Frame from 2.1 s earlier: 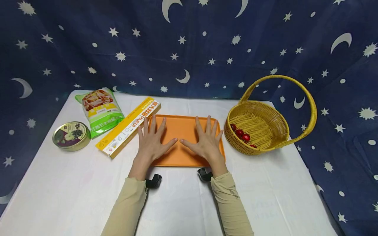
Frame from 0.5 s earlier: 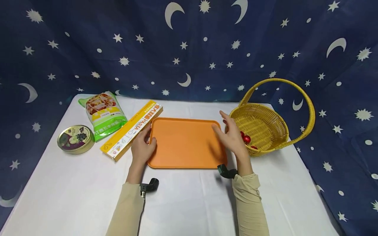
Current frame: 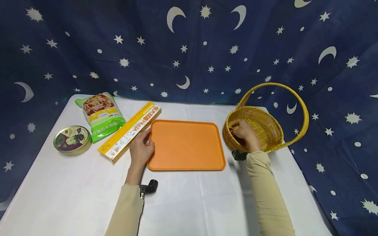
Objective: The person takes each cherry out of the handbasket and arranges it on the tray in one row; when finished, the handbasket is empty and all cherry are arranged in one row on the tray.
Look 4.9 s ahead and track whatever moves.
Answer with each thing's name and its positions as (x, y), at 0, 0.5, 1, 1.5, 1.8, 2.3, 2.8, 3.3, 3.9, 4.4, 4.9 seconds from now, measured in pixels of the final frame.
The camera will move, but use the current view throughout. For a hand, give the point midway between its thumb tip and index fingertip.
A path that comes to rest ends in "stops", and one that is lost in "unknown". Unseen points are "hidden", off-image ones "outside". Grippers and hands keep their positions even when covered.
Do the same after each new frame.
red cherry: (232, 130) (202, 127) (172, 123) (168, 125) stops
red cherry: (237, 137) (237, 137) (237, 137) (237, 137) (237, 137) (237, 137) hidden hidden (237, 136) (235, 130) (229, 121)

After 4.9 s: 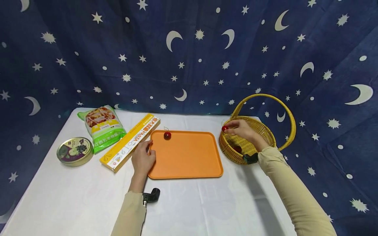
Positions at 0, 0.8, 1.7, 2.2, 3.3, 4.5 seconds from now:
red cherry: (224, 128) (179, 130) (173, 134) (173, 134) stops
right hand: (226, 129) (182, 131) (175, 133) (177, 131) (224, 122) (238, 148)

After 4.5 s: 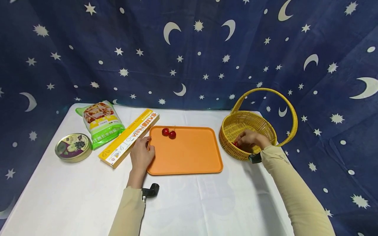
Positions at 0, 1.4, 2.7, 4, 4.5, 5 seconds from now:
red cherry: (237, 144) (206, 121) (177, 131) stops
right hand: (239, 144) (208, 121) (176, 133) (190, 125) (216, 119) (233, 130)

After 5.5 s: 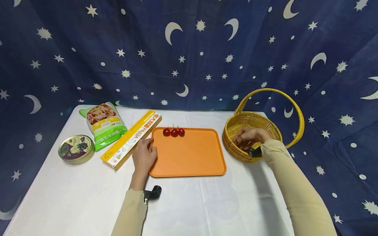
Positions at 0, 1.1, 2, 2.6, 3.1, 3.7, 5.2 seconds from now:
red cherry: hidden (236, 138) (230, 132) (218, 121) (192, 129) (187, 132) (188, 134)
right hand: (238, 144) (238, 137) (231, 133) (219, 120) (194, 129) (190, 132) (229, 123)

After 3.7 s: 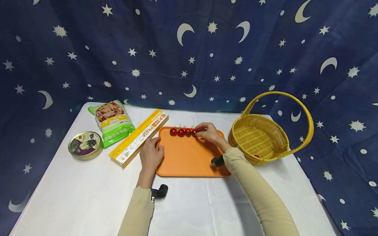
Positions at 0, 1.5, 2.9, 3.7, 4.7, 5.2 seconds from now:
red cherry: (257, 156) hidden hidden (249, 141) (209, 129) (203, 134)
right hand: (197, 132) (236, 125) (250, 153) (249, 142) (211, 128) (205, 133)

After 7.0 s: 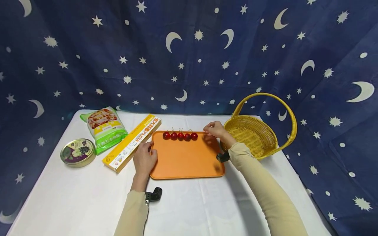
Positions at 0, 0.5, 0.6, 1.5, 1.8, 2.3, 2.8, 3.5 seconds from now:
red cherry: hidden hidden hidden hidden (241, 149) (236, 137) (227, 126) (203, 131)
right hand: (206, 130) (225, 123) (229, 125) (245, 155) (242, 151) (237, 136) (229, 123) (205, 131)

